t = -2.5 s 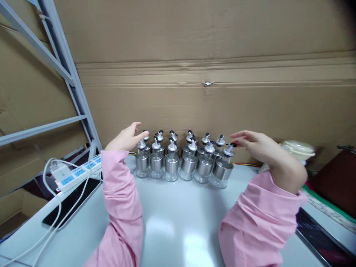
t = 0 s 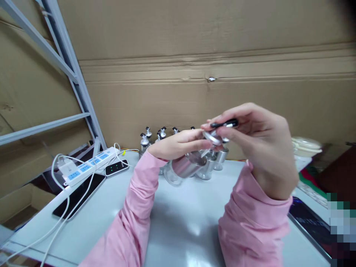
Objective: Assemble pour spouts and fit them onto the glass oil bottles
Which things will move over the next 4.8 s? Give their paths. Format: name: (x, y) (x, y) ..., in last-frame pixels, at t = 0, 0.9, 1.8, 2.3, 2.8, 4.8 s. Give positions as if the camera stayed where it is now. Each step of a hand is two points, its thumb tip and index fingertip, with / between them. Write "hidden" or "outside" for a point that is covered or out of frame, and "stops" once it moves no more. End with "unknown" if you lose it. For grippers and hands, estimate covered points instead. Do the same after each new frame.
glass oil bottle with steel sleeve: (184, 166) (200, 160) (200, 166) (206, 172) (216, 173) (227, 170)
silver and black pour spout: (217, 133) (215, 118) (226, 119) (232, 140) (238, 146) hidden
left hand: (217, 146)/(221, 148) (218, 122)/(217, 134) (225, 130)/(226, 138) (220, 125)/(223, 125) (230, 134)/(228, 133) (110, 98)/(113, 101)
right hand: (216, 129)/(217, 122) (220, 97)/(204, 114) (227, 98)/(217, 114) (214, 151)/(218, 141) (225, 155)/(234, 158) unknown

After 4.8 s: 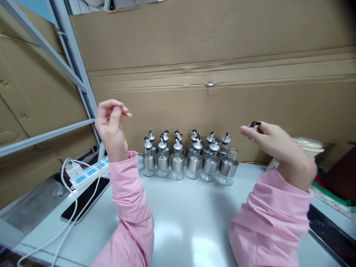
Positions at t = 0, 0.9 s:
left hand: (120, 105)/(123, 108) (201, 131)/(200, 121)

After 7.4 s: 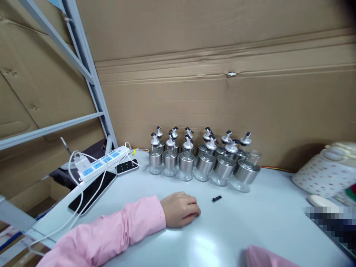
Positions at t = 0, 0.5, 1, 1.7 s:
silver and black pour spout: hidden hidden (247, 225) (211, 227)
left hand: (194, 214)/(197, 215) (194, 215)/(197, 215) (185, 200)/(188, 193) (186, 195)/(187, 205)

